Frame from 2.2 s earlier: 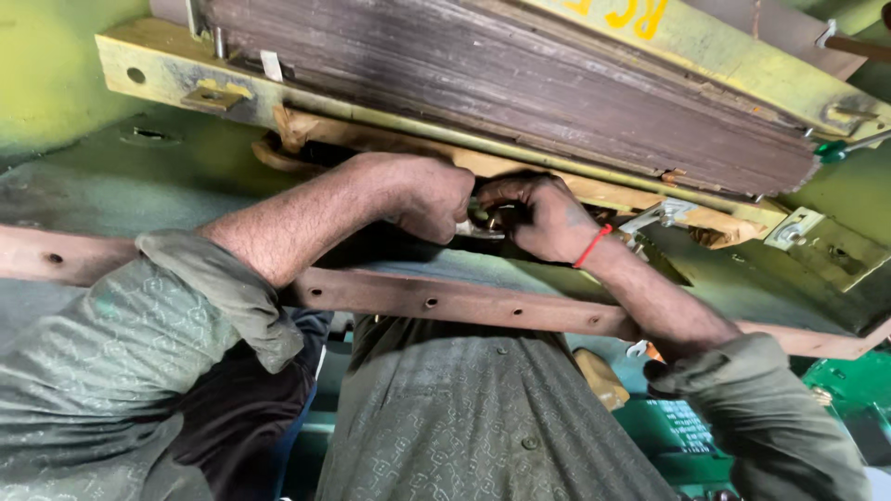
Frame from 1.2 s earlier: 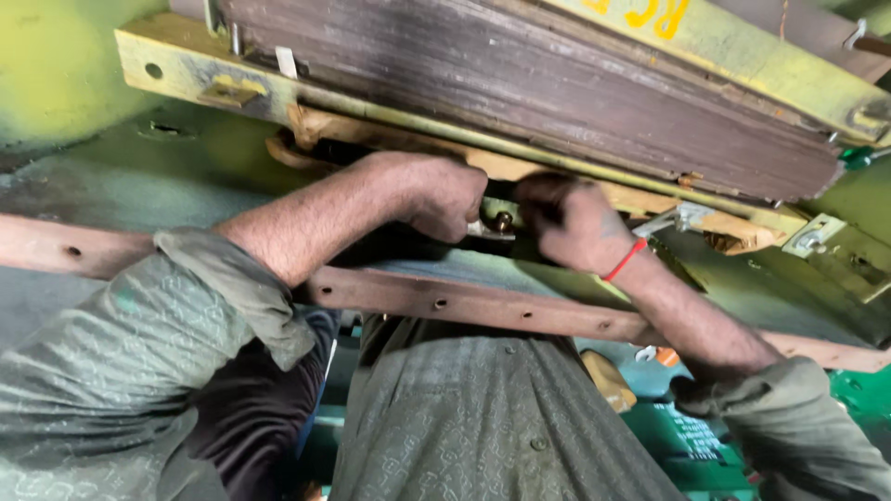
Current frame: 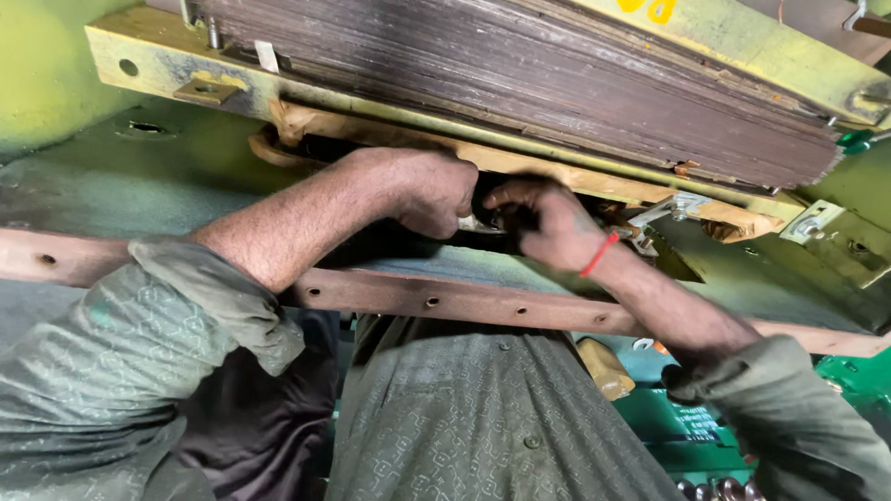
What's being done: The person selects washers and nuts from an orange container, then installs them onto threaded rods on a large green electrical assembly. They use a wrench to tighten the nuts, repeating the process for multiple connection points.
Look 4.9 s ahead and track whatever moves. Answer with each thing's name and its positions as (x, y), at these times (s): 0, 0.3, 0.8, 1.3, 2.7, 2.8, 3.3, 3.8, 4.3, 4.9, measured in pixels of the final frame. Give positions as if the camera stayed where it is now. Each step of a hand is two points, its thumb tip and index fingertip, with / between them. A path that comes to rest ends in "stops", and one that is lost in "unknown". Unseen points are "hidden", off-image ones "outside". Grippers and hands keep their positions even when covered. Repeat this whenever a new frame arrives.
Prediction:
handful of brass nuts and washers: hidden hidden hidden (469, 174) (576, 255) (550, 235) (529, 256) (570, 218) (577, 225) (588, 222)
silver flat washer: hidden hidden hidden hidden (682, 245) (646, 238) hidden hidden hidden hidden
left hand: (426, 220)/(435, 233) (427, 213)/(450, 225) (419, 207)/(430, 209) (509, 153)/(539, 166) (547, 171)/(635, 198) (509, 159)/(590, 190) (577, 214)/(581, 236) (595, 172)/(613, 211) (601, 167)/(628, 212) (612, 144)/(661, 190)
right hand: (512, 226)/(488, 204) (515, 234)/(491, 198) (509, 239)/(487, 211) (490, 209)/(486, 205) (704, 252)/(696, 231) (661, 238)/(651, 224) (596, 243)/(570, 223) (611, 243)/(574, 234) (594, 235)/(568, 225) (595, 234)/(570, 207)

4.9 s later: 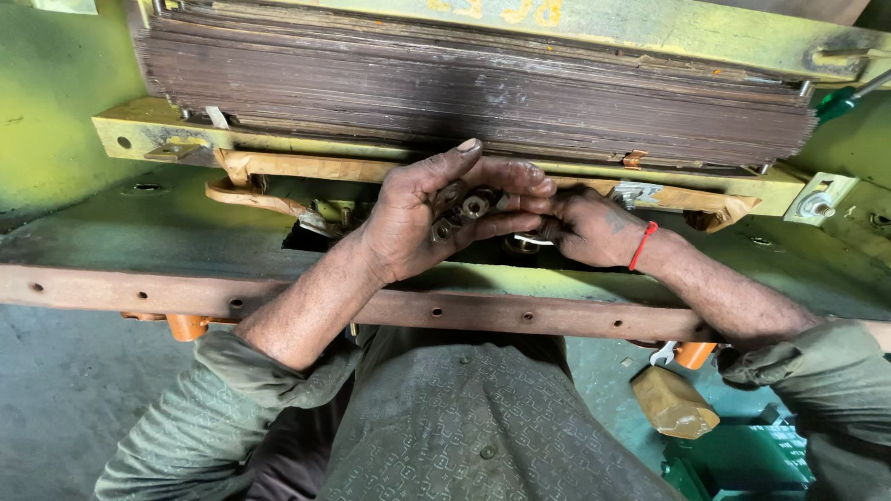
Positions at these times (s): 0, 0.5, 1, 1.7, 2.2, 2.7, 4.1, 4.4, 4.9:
brass hex nut: hidden hidden (560, 197) (524, 231) stops
left hand: (464, 135)/(534, 172) (478, 136)/(542, 165) (512, 167)/(541, 174) (490, 252)/(505, 255) (501, 245)/(509, 254) (514, 242)/(501, 228) (510, 246)/(496, 240) (508, 245)/(495, 239) (510, 245)/(503, 233)
right hand: (541, 232)/(515, 209) (555, 222)/(558, 206) (570, 210)/(567, 191) (545, 241)/(541, 231) (540, 238)/(535, 231) (534, 235)/(529, 228) (543, 232)/(528, 224) (552, 221)/(542, 212) (574, 234)/(542, 223)

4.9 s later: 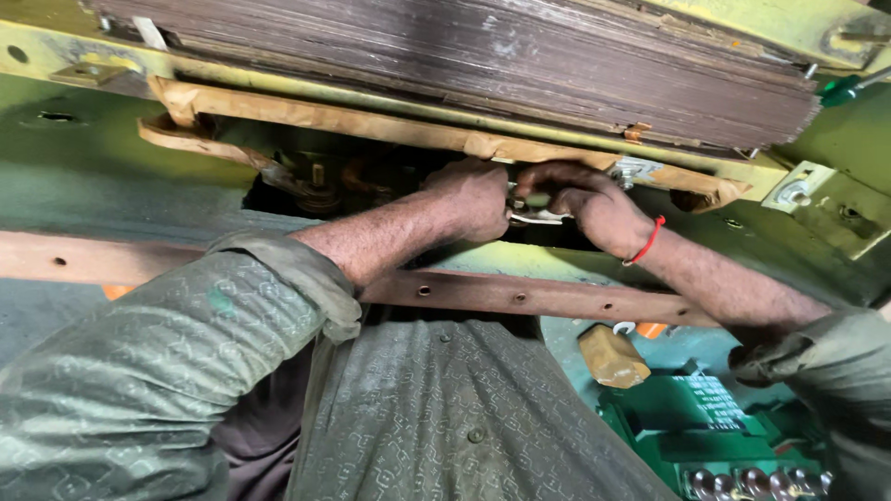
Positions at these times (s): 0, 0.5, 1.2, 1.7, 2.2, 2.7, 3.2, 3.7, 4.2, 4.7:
handful of brass nuts and washers: hidden hidden hidden hidden hidden hidden (294, 299) (274, 309) (291, 298) (352, 291)
left hand: (499, 216)/(491, 201) (497, 212)/(493, 198) (485, 206)/(479, 197) (506, 221)/(514, 201) (452, 249)/(477, 242) (379, 263)/(417, 262) (283, 239)/(348, 254) (248, 258)/(330, 264) (214, 234)/(336, 190) (264, 226)/(407, 179)
right hand: (566, 207)/(533, 193) (565, 196)/(540, 188) (518, 204)/(517, 193) (516, 201)/(525, 197) (507, 203)/(514, 201) (502, 198)/(518, 196) (513, 204)/(512, 192) (523, 203)/(530, 189) (520, 188)/(526, 181) (484, 264)/(484, 251)

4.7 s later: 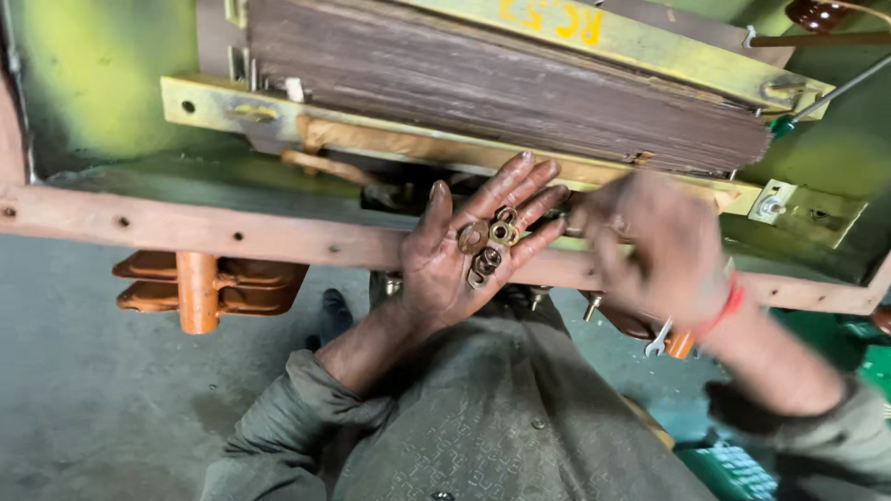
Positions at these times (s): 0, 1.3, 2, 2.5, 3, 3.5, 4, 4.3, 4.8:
handful of brass nuts and washers: (489, 242) (577, 209) (586, 222) (582, 241) hidden hidden hidden hidden hidden
left hand: (435, 185)/(529, 155) (584, 193)/(608, 146) (553, 165)/(623, 145) (581, 170)/(650, 172) (421, 191)/(419, 186) (382, 218)/(367, 205) (392, 216)/(374, 198) (388, 216)/(374, 196) (391, 212)/(380, 193)
right hand: (583, 221)/(586, 207) (643, 235)/(620, 222) (663, 243)/(659, 215) (628, 247)/(628, 215) (635, 231)/(628, 218) (627, 232)/(623, 220) stops

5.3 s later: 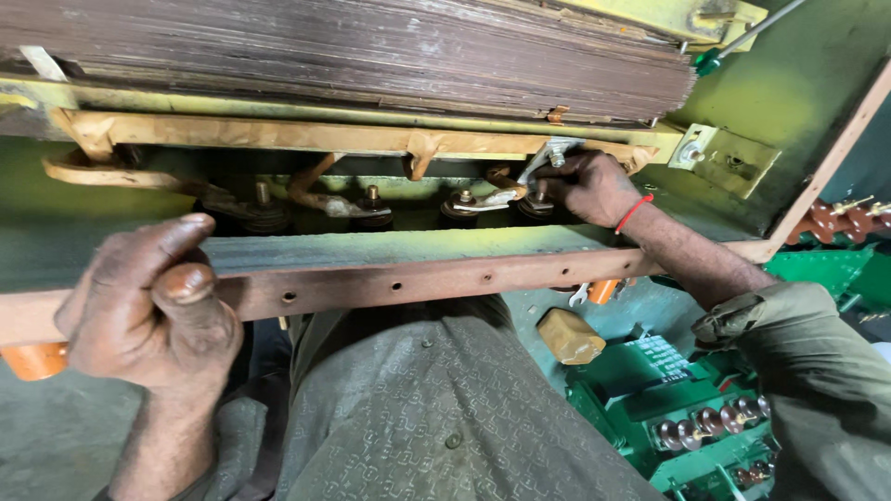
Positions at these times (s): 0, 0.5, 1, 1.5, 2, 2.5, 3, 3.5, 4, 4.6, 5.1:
left hand: (190, 273)/(186, 226) (227, 287)/(222, 254) (442, 359)/(445, 346) (384, 355)/(386, 334) (322, 324)/(316, 333) (240, 305)/(220, 281) (257, 283)/(227, 267) (257, 281)/(231, 261) (264, 274)/(233, 258) stops
right hand: (544, 191)/(538, 180) (566, 197)/(549, 180) (544, 201)/(537, 187) (547, 199)/(541, 183) (542, 201)/(543, 183) (531, 199)/(531, 182) stops

